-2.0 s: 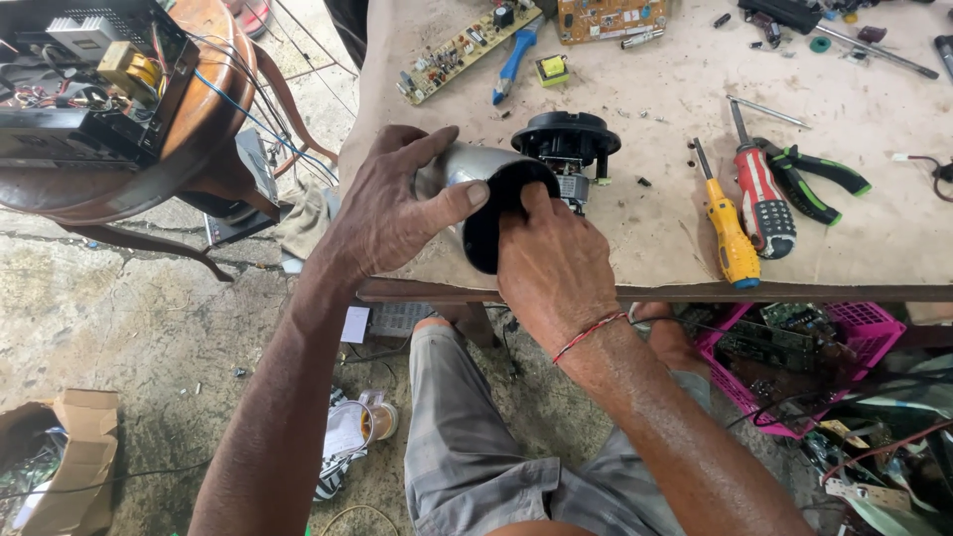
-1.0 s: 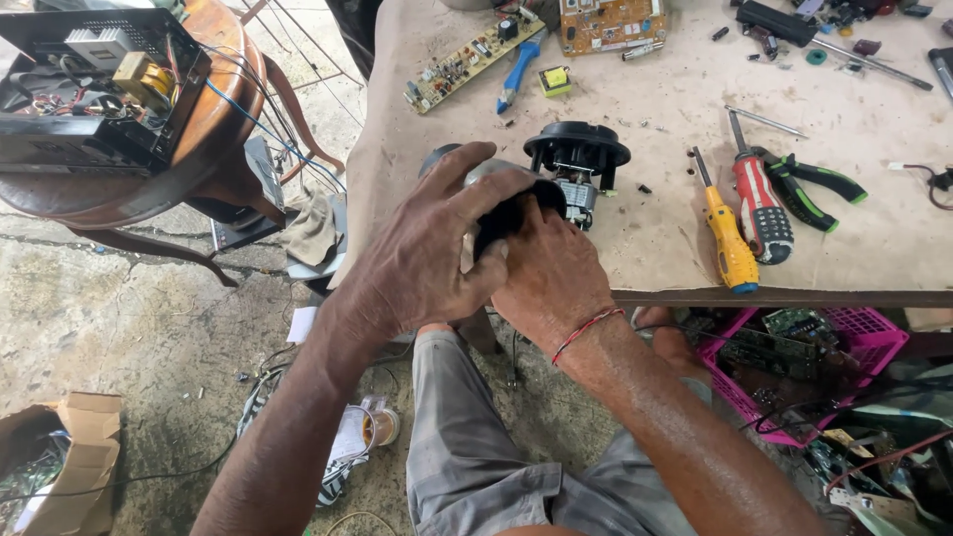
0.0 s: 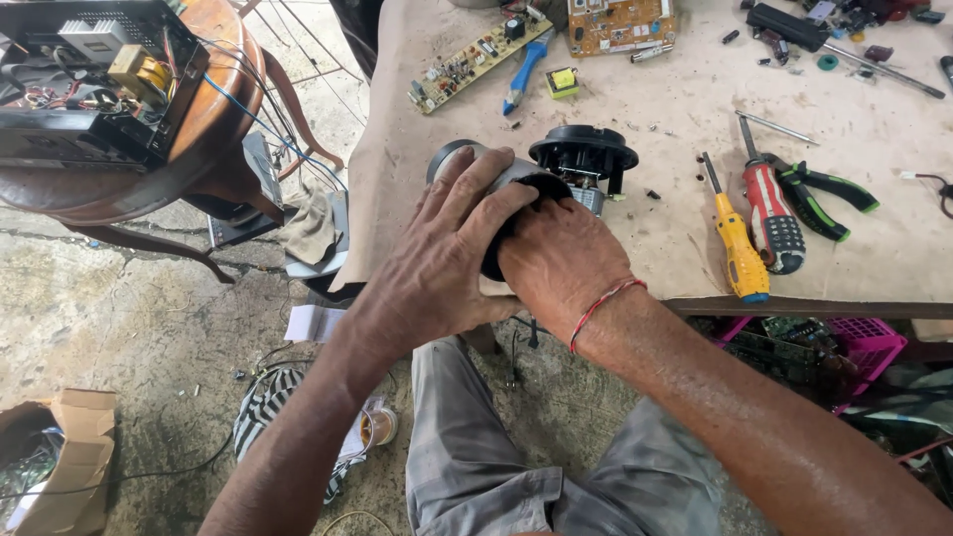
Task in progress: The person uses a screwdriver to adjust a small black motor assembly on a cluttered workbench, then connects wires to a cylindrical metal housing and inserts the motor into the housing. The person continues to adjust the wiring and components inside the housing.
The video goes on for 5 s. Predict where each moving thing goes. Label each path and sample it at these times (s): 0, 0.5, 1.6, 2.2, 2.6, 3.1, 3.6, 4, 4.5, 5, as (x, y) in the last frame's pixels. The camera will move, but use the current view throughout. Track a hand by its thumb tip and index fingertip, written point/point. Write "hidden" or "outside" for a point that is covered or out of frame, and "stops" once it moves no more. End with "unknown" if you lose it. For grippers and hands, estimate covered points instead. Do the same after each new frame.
silver cylindrical metal housing: (506, 186) (506, 183) (502, 193) (509, 202) (509, 202) (497, 206) (495, 204) (493, 205) (484, 212) (468, 233)
red flag-pattern screwdriver handle: (773, 216) (773, 216) (773, 216) (790, 208) (811, 204) (847, 195) (875, 169) (880, 169) stops
long dark screwdriver shaft: (748, 137) (748, 137) (748, 137) (754, 134) (741, 148) (766, 134) (803, 119) (804, 112) stops
left hand: (530, 312)/(531, 190) (555, 268)/(521, 189) (522, 226)/(511, 140) (558, 260)/(526, 162) (575, 253)/(520, 181) (564, 263)/(511, 194) (560, 263)/(510, 196) (559, 267)/(510, 200) (543, 286)/(506, 218) (498, 321)/(489, 239)
right hand: (527, 271)/(512, 239) (527, 261)/(508, 244) (553, 258)/(528, 229) (776, 239)/(811, 212) (828, 236)/(851, 198) (872, 221)/(890, 190) (883, 202)/(916, 165) (750, 149)/(749, 140) (672, 132)/(679, 139) (649, 278)/(636, 274)

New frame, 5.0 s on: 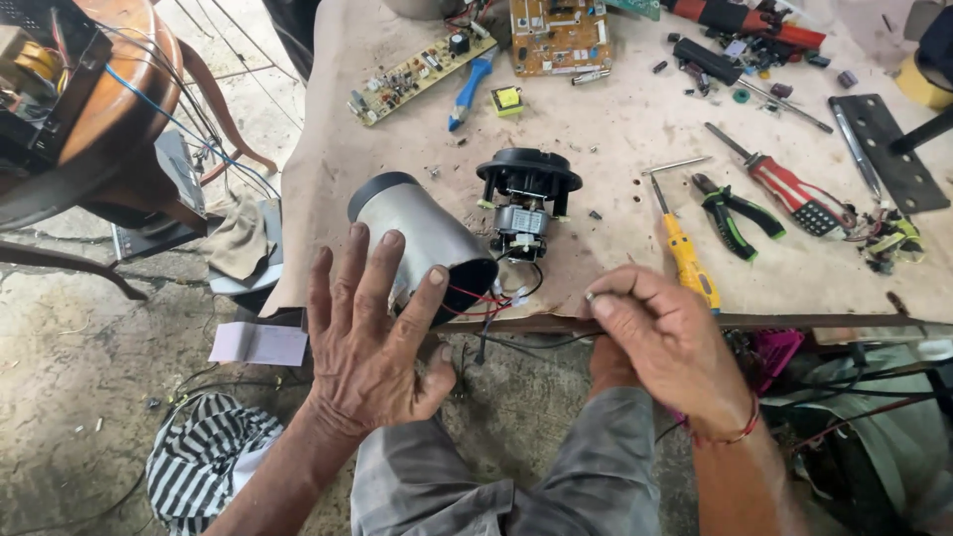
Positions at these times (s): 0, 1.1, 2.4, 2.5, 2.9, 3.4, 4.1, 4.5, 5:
yellow screwdriver handle: (689, 264) (689, 264) (730, 422) (754, 423) (756, 338) (779, 334) (805, 399) (776, 409) (719, 426)
short metal screwdriver shaft: (658, 194) (658, 194) (692, 225) (684, 247) (668, 310) (715, 297) (630, 330) (626, 348) (617, 350)
small metal screw: (590, 296) (583, 390) hidden hidden hidden (663, 287) (612, 271) (626, 265) (644, 258)
left hand: (451, 352)/(441, 268) (574, 396)/(581, 384) (745, 54)/(742, 77) (758, 79)/(755, 103) (765, 184)/(754, 201) (657, 292)/(668, 299) (600, 284)/(602, 283) (631, 299)/(632, 301) (667, 309)/(663, 317)
right hand: (599, 302)/(585, 297) (684, 291)/(718, 272) (739, 444)/(717, 419) (740, 436)/(732, 412) (707, 338)/(716, 332) (712, 327)/(766, 315) (781, 408)/(795, 357) (767, 422)/(748, 367) (710, 441)/(712, 383)

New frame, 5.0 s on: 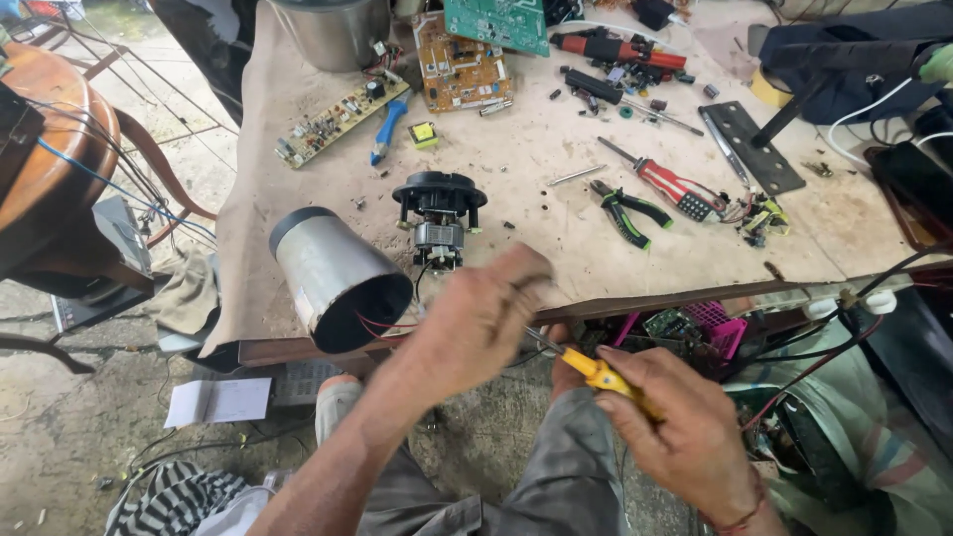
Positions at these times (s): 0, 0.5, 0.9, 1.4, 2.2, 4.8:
yellow screwdriver handle: (610, 383) (606, 366) (718, 388) (711, 385) (697, 392) hidden
short metal screwdriver shaft: (542, 341) (539, 299) (592, 314) (580, 310) (574, 322) hidden
small metal screw: (512, 241) (525, 233) (532, 276) (534, 289) (532, 303) hidden
left hand: (542, 283)/(543, 291) (517, 245)/(525, 245) (519, 282)/(532, 268) (527, 294)/(538, 285) (528, 305)/(536, 301) (295, 481)/(302, 491)
right hand: (607, 398)/(605, 349) (600, 381)/(608, 349) (718, 398)/(776, 379) (706, 393)/(763, 375) (688, 402)/(730, 386) unknown

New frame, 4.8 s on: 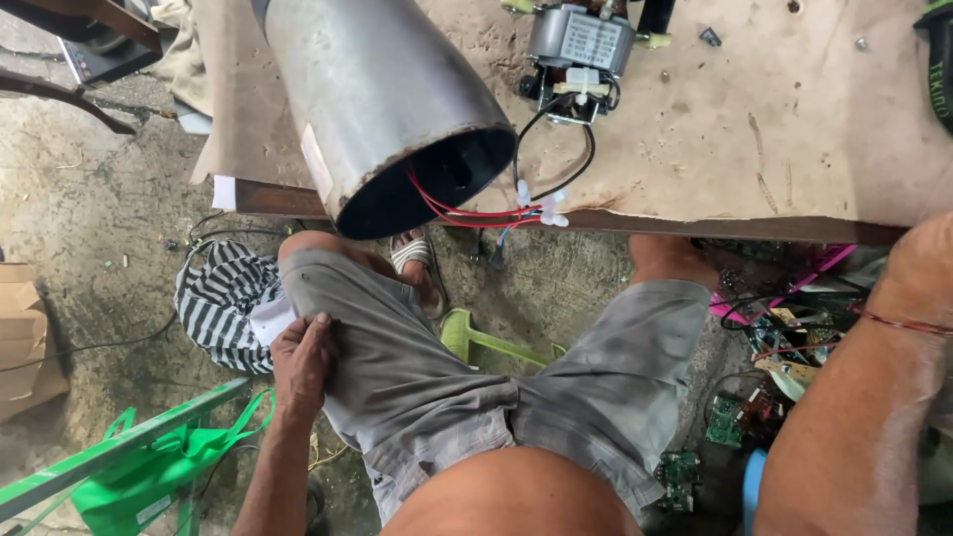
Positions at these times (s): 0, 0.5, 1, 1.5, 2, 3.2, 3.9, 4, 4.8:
left hand: (325, 317)/(334, 326) (335, 308)/(343, 319) (378, 328)/(383, 326) (863, 432)/(854, 352) outside outside outside outside outside

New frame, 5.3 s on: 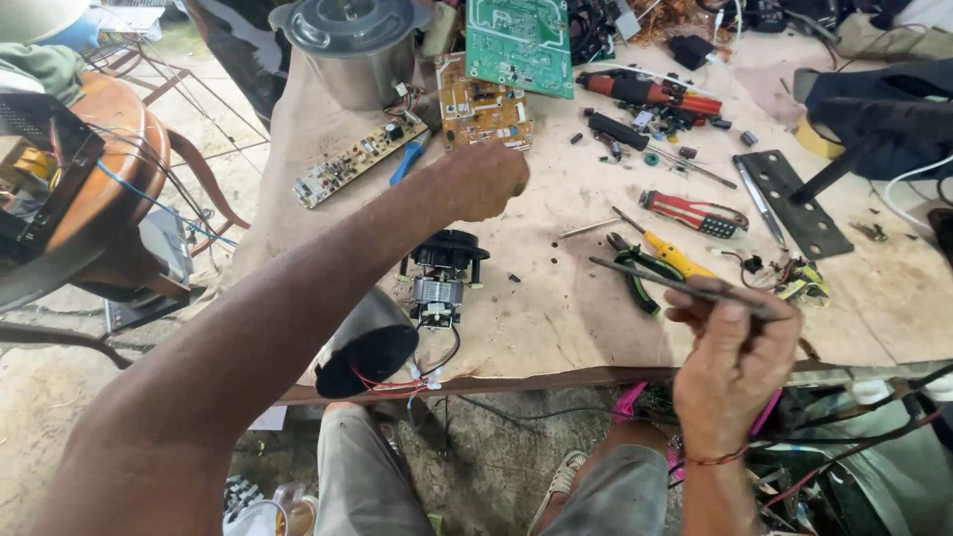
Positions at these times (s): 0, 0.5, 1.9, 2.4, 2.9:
long dark screwdriver shaft: (677, 286) (660, 300) (661, 300) (650, 394) (636, 506)
small metal screw: hidden hidden hidden (555, 441) (497, 434)
left hand: (504, 189)/(512, 199) (493, 199)/(496, 202) (590, 228)/(616, 220) (556, 449)/(558, 435) (499, 442)/(506, 425)
right hand: (735, 300)/(739, 291) (704, 316)/(706, 308) (701, 316)/(709, 312) unknown

